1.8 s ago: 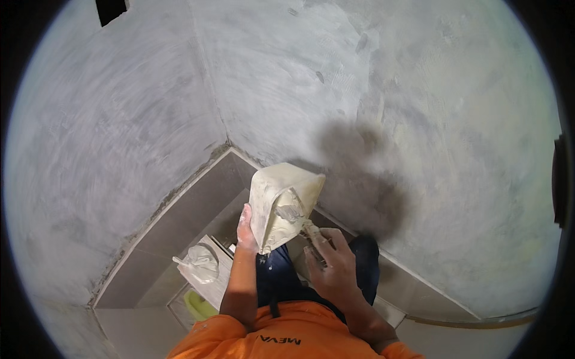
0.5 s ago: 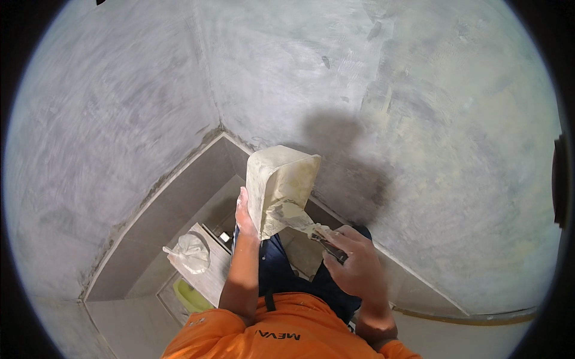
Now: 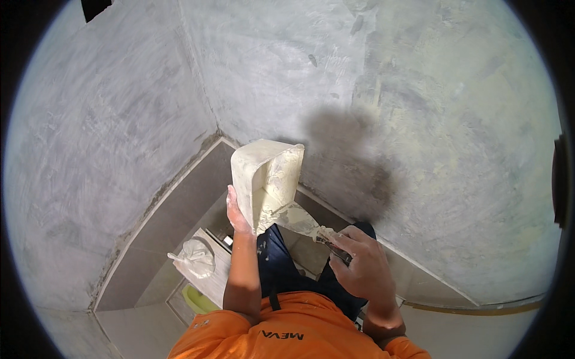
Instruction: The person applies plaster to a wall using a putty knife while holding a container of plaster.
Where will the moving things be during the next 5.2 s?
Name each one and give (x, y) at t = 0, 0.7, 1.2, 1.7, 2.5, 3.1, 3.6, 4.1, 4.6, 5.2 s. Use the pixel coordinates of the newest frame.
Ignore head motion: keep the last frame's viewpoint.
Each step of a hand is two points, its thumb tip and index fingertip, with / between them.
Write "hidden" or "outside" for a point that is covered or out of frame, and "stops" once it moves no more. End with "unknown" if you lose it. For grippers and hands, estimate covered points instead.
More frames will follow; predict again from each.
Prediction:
white plastic plaster tub: (266, 182) (259, 171) (271, 172) (266, 185) (269, 180) (264, 174) (275, 179) (254, 165) (268, 145) (233, 113)
putty knife: (317, 232) (331, 212) (329, 214) (309, 227) (302, 228) (333, 222) (313, 223) (333, 226) (350, 164) (337, 21)
left hand: (224, 187)/(241, 175) (222, 179)/(237, 164) (235, 182)/(251, 170) (226, 194)/(244, 180) (226, 187)/(242, 174) (227, 183)/(242, 168) (237, 187)/(253, 174) (222, 180)/(235, 167) (237, 170)/(254, 151) (196, 151)/(219, 122)
right hand: (334, 260)/(330, 240) (343, 238)/(347, 220) (339, 235)/(341, 221) (320, 252)/(321, 235) (313, 254)/(310, 239) (345, 244)/(349, 227) (321, 248)/(321, 231) (348, 242)/(345, 230) (366, 191)/(359, 167) (337, 42)/(336, 41)

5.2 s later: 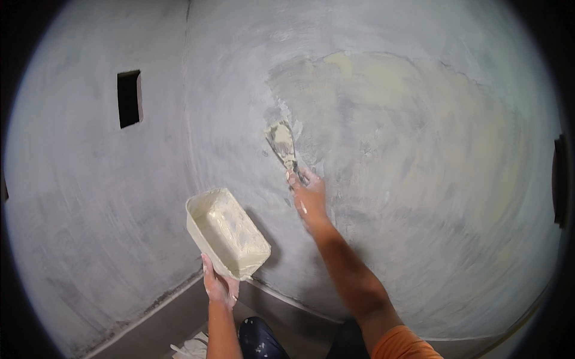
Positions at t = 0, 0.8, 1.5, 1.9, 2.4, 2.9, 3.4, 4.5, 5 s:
white plastic plaster tub: (227, 233) (216, 259) (219, 265) (211, 267) (220, 269) (218, 267) (226, 269) (242, 270) (220, 266)
putty knife: (289, 162) (290, 198) (291, 194) (270, 176) (298, 229) (306, 238) (297, 249) (290, 259) (270, 285)
left hand: (203, 256)/(218, 240) (193, 276)/(206, 263) (198, 280)/(211, 269) (193, 283)/(205, 271) (200, 283)/(211, 271) (199, 283)/(210, 271) (205, 283)/(216, 273) (216, 283)/(229, 273) (223, 288)/(224, 269)
right hand: (290, 178)/(292, 177) (285, 209)/(284, 217) (289, 196)/(284, 210) (270, 183)/(269, 205) (296, 229)/(290, 233) (304, 240)/(299, 252) (298, 256)/(293, 262) (301, 264)/(288, 271) (279, 299)/(277, 290)

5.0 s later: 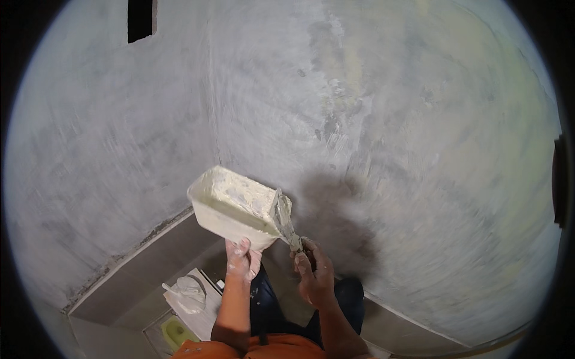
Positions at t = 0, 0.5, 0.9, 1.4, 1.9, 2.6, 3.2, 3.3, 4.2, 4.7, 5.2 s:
white plastic plaster tub: (238, 207) (239, 208) (225, 199) (259, 221) (265, 214) (262, 212) (247, 215) (248, 217) (268, 236) (268, 234) (258, 222)
putty knife: (291, 237) (295, 240) (303, 248) (300, 243) (317, 269) (310, 272) (324, 265) (325, 260) (290, 262) (306, 253) (321, 250)
left hand: (240, 238)/(241, 210) (252, 236)/(248, 208) (239, 222)/(229, 197) (253, 249)/(267, 224) (247, 241)/(258, 220) (251, 229)/(263, 213) (220, 228)/(237, 214) (220, 228)/(238, 216) (252, 231)/(260, 230) (253, 232)/(254, 230) (237, 234)/(248, 225)
right hand: (299, 256)/(297, 243) (299, 256)/(301, 244) (309, 259)/(309, 251) (316, 245)/(299, 257) (330, 264)/(315, 279) (324, 272)/(312, 289) (340, 279)/(342, 267) (340, 270)/(343, 259) (294, 257)/(297, 254) (328, 237)/(324, 241) (345, 246)/(341, 252)

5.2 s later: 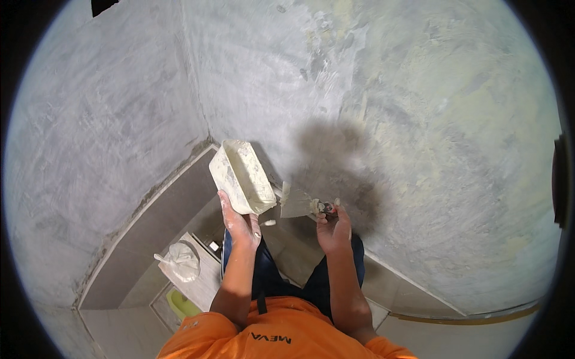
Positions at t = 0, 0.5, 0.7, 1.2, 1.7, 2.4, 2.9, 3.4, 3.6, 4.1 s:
white plastic plaster tub: (242, 177) (254, 187) (259, 188) (255, 189) (249, 184) (263, 181) (263, 156) (263, 159) (259, 160) (248, 165)
putty knife: (314, 206) (305, 208) (276, 233) (280, 249) (325, 229) (292, 222) (349, 135) (344, 85) (345, 84) (329, 94)
left hand: (218, 193)/(231, 181) (219, 195)/(237, 180) (222, 194)/(242, 181) (225, 194)/(244, 181) (222, 193)/(239, 179) (233, 188)/(254, 177) (228, 163)/(250, 150) (231, 167)/(250, 155) (226, 169)/(246, 156) (218, 175)/(237, 162)
right hand: (339, 201)/(335, 208) (323, 222)/(325, 208) (282, 255)/(284, 234) (292, 276)/(293, 253) (354, 220)/(349, 221) (316, 240)/(307, 236) (362, 162)/(347, 157) (341, 100)/(336, 113) (337, 97)/(330, 111) (325, 102)/(319, 121)

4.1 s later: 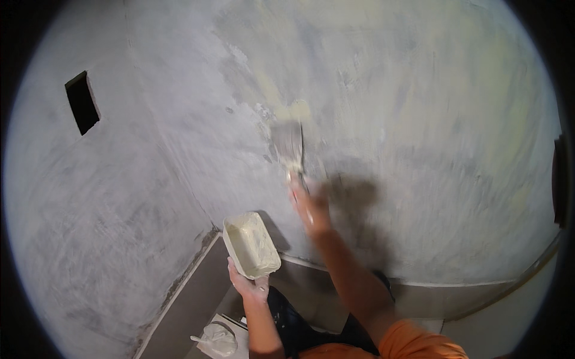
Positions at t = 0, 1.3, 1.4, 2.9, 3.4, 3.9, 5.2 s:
white plastic plaster tub: (252, 245) (238, 252) (239, 252) (232, 262) (243, 242) (268, 250) (244, 262)
putty knife: (294, 169) (301, 219) (294, 214) (290, 209) (324, 259) (311, 259) (313, 286)
left hand: (229, 259)/(242, 245) (221, 265)/(230, 251) (221, 266)/(230, 252) (218, 274)/(226, 260) (225, 258)/(232, 245) (249, 268)/(258, 256) (225, 282)/(231, 265)
right hand: (292, 176)/(294, 193) (299, 229)/(300, 244) (293, 222)/(295, 239) (291, 216)/(287, 224) (327, 263)/(320, 269) (308, 272)/(310, 263) (318, 297)/(315, 285)

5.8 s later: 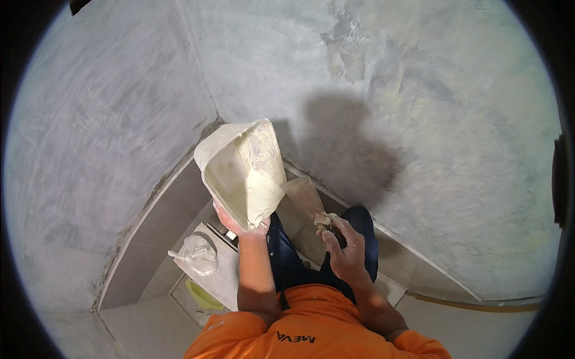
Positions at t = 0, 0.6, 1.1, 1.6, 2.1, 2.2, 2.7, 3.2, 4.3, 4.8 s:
white plastic plaster tub: (241, 171) (254, 166) (256, 164) (266, 165) (262, 172) (261, 173) (279, 178) (279, 172) (286, 160) (281, 117)
putty knife: (320, 217) (298, 225) (302, 216) (311, 202) (325, 223) (324, 226) (306, 212) (291, 235) (337, 200) (361, 103)
left hand: (214, 194)/(225, 168) (227, 187)/(239, 166) (232, 188)/(244, 169) (241, 187)/(254, 168) (225, 186)/(239, 169) (223, 187)/(237, 170) (239, 183)/(259, 169) (245, 179)/(262, 167) (255, 177)/(273, 162) (244, 142)/(267, 122)
right hand: (323, 235)/(325, 221) (306, 236)/(303, 236) (314, 231)/(297, 238) (318, 225)/(324, 204) (336, 242)/(340, 224) (338, 246)/(341, 230) (310, 229)/(319, 208) (290, 255)/(296, 232) (359, 217)/(337, 204) (358, 126)/(358, 110)

